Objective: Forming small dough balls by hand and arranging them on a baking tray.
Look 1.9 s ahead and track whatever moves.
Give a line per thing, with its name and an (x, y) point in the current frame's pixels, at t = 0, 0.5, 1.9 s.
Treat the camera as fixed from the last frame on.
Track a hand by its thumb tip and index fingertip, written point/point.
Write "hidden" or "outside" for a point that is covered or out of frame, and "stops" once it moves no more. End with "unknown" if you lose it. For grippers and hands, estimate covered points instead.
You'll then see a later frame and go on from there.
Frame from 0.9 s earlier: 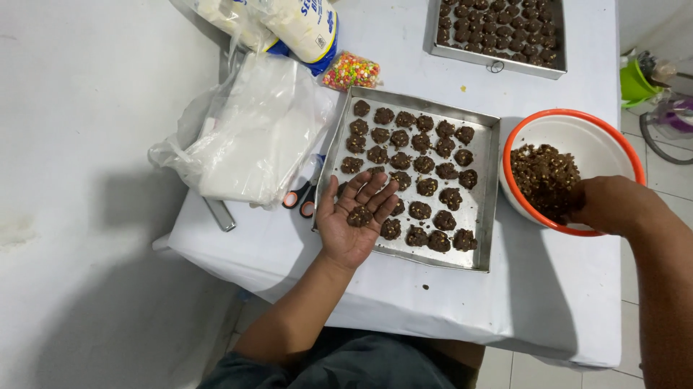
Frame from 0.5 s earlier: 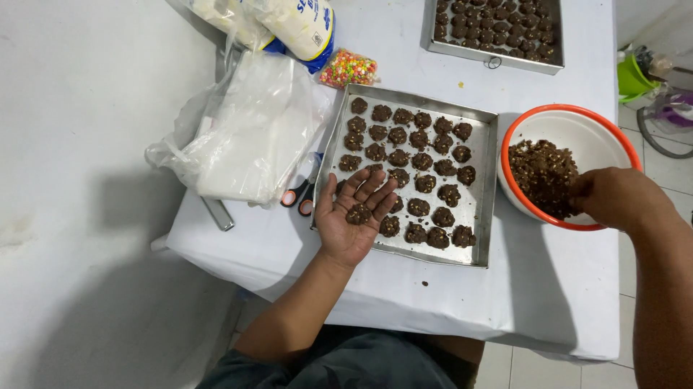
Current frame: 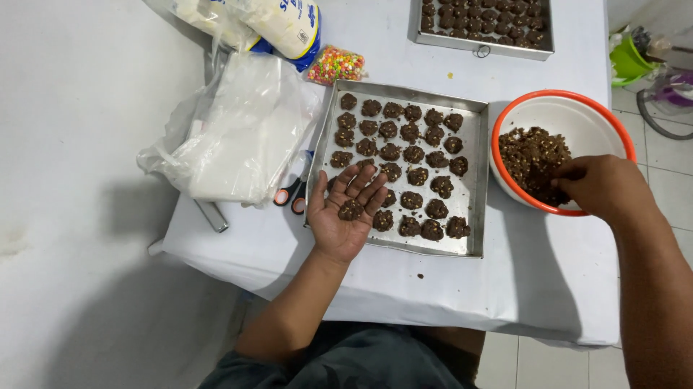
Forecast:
left hand: (323, 175)/(356, 171) (321, 172)/(355, 166) (365, 174)/(404, 158)
right hand: (563, 185)/(557, 177) (571, 178)/(565, 175) (380, 238)/(372, 216)

